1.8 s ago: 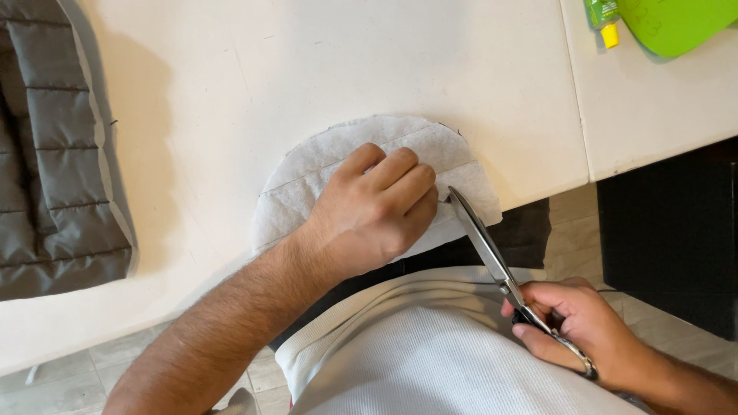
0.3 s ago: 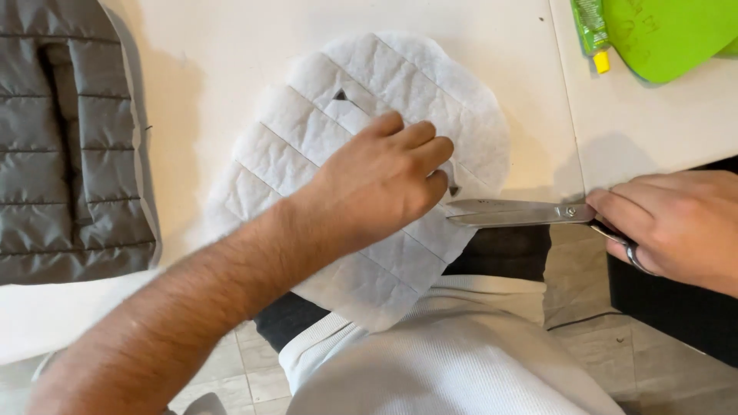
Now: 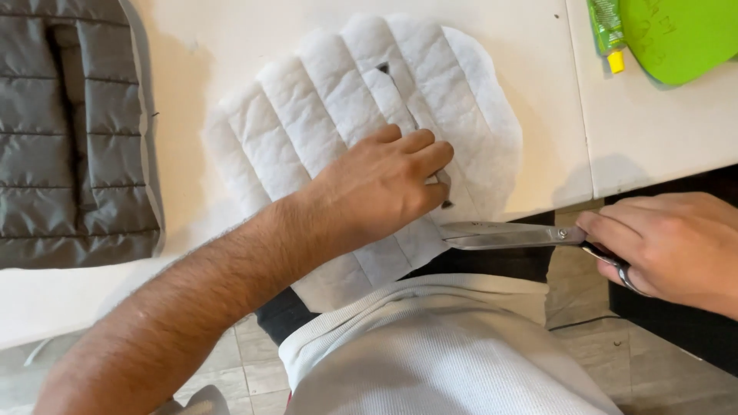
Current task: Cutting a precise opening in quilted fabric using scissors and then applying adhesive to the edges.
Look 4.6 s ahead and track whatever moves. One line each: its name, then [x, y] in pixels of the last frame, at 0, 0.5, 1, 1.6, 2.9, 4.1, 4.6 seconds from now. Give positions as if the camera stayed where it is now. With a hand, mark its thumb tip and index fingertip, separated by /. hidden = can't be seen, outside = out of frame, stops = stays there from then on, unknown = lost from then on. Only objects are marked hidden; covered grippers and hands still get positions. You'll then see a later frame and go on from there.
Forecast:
metal scissors with black handles: [563, 235] [578, 217] [584, 212] [609, 220] [587, 235] [518, 297] [515, 293]
white quilted fabric panel: [367, 159] [373, 157] [374, 156] [376, 157] [362, 147] [378, 150] [380, 148]
left hand: [411, 179]/[414, 196] [436, 180]/[434, 197] [453, 189]/[434, 201] [449, 185]/[432, 201] [418, 193]/[426, 179] [430, 183]/[432, 206] [445, 187]/[435, 212]
right hand: [598, 252]/[584, 223] [629, 238]/[601, 205] [636, 183]/[639, 193] [639, 213]/[678, 204] [596, 270]/[590, 234] [526, 334]/[516, 332] [520, 330]/[511, 328]

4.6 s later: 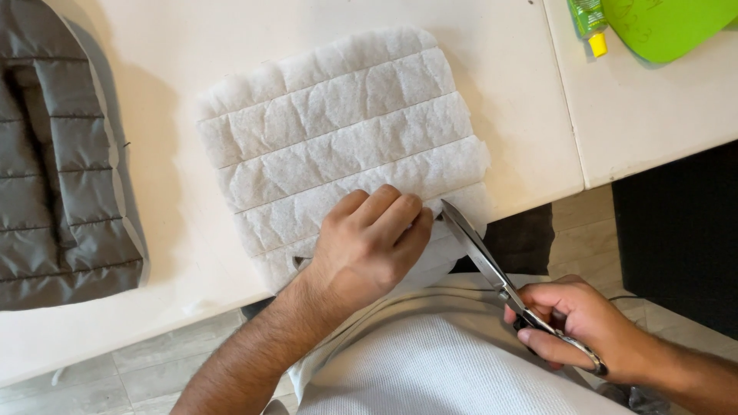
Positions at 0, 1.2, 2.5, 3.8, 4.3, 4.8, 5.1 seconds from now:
metal scissors with black handles: [511, 294] [552, 235] [516, 156] [505, 178] [517, 181] [514, 190] [505, 220]
white quilted fabric panel: [349, 165] [391, 141] [348, 114] [349, 126] [344, 117] [357, 114] [355, 127]
left hand: [419, 200]/[412, 225] [387, 223]/[381, 230] [342, 177]/[336, 195] [348, 183]/[343, 198] [336, 182]/[333, 200] [339, 191]/[341, 212] [359, 216]/[364, 218]
right hand: [517, 332]/[509, 330] [594, 243]/[577, 224] [588, 169]/[548, 138] [547, 162]/[577, 153] [561, 188]/[548, 169] [555, 209]/[544, 178] [544, 241]/[530, 208]

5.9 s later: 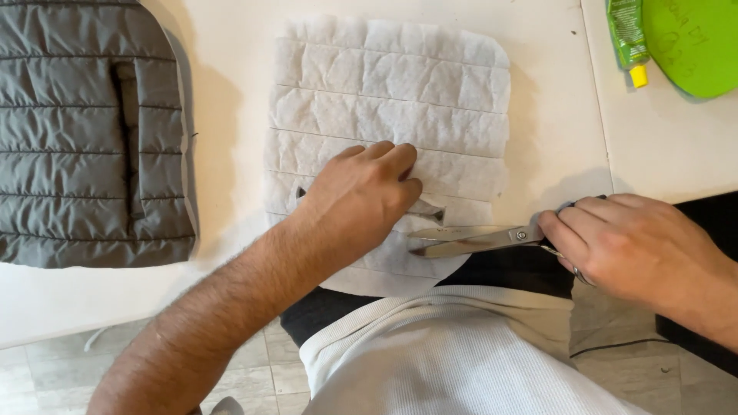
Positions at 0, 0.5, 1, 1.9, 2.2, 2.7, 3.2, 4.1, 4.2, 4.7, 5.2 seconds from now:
metal scissors with black handles: [519, 235] [516, 237] [538, 238] [569, 268] [548, 286] [550, 280] [548, 258] [561, 242] [559, 241] [564, 239] [559, 244]
white quilted fabric panel: [389, 152] [389, 149] [386, 148] [384, 157] [385, 155] [391, 150] [391, 134] [385, 139] [385, 138] [384, 138] [386, 132]
left hand: [384, 185]/[386, 201] [433, 195]/[404, 197] [416, 169]/[403, 191] [431, 177]/[419, 204] [430, 175]/[422, 200] [439, 190]/[434, 198] [435, 188]/[423, 201] [386, 155]/[383, 178] [386, 161]/[375, 187] [390, 172]/[377, 195] [387, 165]/[368, 197]
right hand: [563, 232]/[555, 220] [555, 230]/[554, 222] [562, 248]/[565, 222] [590, 302]/[581, 269] [577, 325]/[556, 323] [591, 314]/[569, 320] [593, 279]/[584, 293] [611, 261]/[600, 268] [604, 261]/[597, 267] [607, 259]/[598, 266] [623, 258]/[601, 270]

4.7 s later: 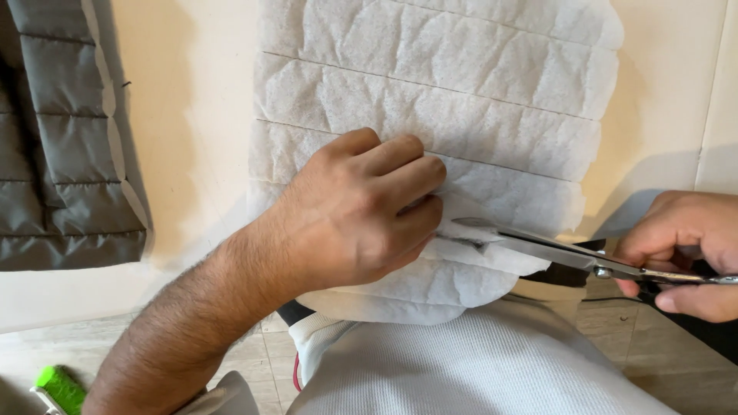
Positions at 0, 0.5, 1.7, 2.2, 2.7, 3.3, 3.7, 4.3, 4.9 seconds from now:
metal scissors with black handles: [602, 265] [589, 262] [579, 275] [573, 274] [615, 290] [659, 248] [629, 247] [645, 272] [587, 222]
left hand: [423, 186]/[401, 218] [423, 184]/[391, 225] [375, 201]/[323, 229] [371, 239]/[368, 240] [392, 199]/[361, 235] [416, 233]/[395, 223] [417, 197]/[407, 208] [388, 190]/[426, 196] [408, 188]/[413, 203]
right hand: [653, 303]/[634, 303] [663, 297]/[630, 301] [633, 310]/[613, 310] [613, 316]/[601, 311] [646, 336]/[620, 299] [697, 250]/[719, 230] [666, 255]/[678, 232] [674, 288]/[690, 256] [636, 227]/[640, 201]

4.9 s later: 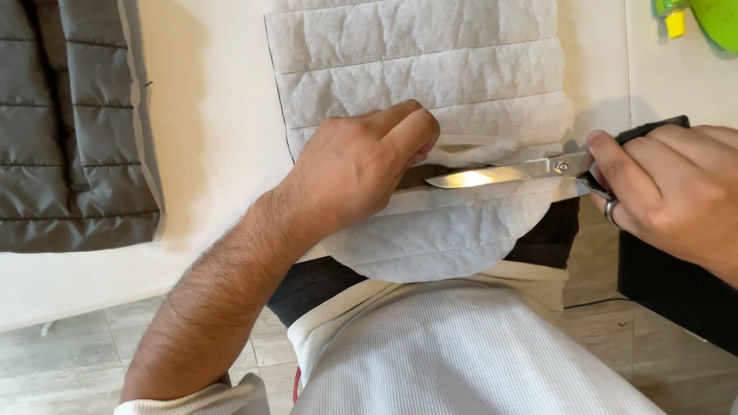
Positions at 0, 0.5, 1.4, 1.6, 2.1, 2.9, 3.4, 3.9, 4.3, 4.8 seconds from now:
metal scissors with black handles: [560, 166] [519, 156] [512, 155] [514, 153] [512, 151] [504, 151] [492, 147] [478, 149] stops
white quilted fabric panel: [424, 113] [426, 109] [422, 119] [417, 127] [421, 130] [422, 125] [426, 118] [429, 116] [433, 114] [435, 110]
thin strip of white batting: hidden [473, 157] [442, 166] [448, 164] [451, 161] [444, 142] [435, 131] [430, 114] [434, 112] [436, 118]
left hand: [407, 140]/[413, 149] [400, 139]/[416, 151] [355, 162]/[369, 165] [387, 185]/[372, 169] [376, 162]/[370, 163] [380, 182]/[356, 173] [362, 162]/[359, 162] [364, 160]/[359, 161] [360, 152]/[356, 158] [359, 150]/[355, 156]
right hand: [600, 162]/[598, 139] [547, 158]/[554, 128] [559, 136]/[549, 120] [557, 141]/[550, 124] [573, 140]/[549, 123] [563, 132]/[550, 123] [556, 127]/[536, 113] [538, 118]/[522, 116] [534, 125]/[525, 117] [530, 123]/[522, 119]

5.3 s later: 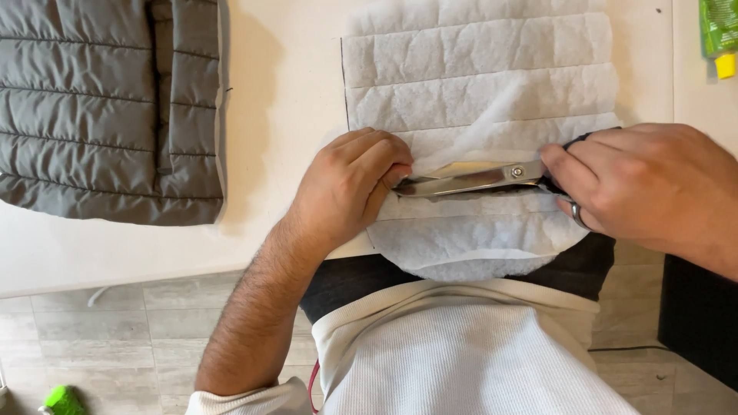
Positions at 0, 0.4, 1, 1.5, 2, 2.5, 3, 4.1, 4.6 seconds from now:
metal scissors with black handles: [515, 172] [495, 172] [667, 132] outside [685, 176] [541, 206] [538, 221] [536, 221] [629, 199]
white quilted fabric panel: [482, 127] [481, 128] [469, 138] [443, 130] [455, 168] [439, 176] [434, 184] stops
thin strip of white batting: [477, 130] [480, 128] [83, 58] [79, 89] stops
left hand: [404, 160]/[404, 165] [405, 157]/[405, 164] [125, 136]/[125, 136] [400, 186]/[392, 145] [462, 233]/[442, 195] [486, 156]/[470, 147] [506, 143]/[491, 160] [505, 134]/[488, 144] [527, 151]/[508, 143]
right hand: [565, 188]/[556, 149] [535, 180]/[537, 148] [662, 175]/[669, 139] [706, 212]/[724, 203] [669, 212]/[676, 180] [604, 231]/[577, 195] [593, 231]/[573, 209] [586, 227]/[573, 203] [670, 208]/[666, 187]

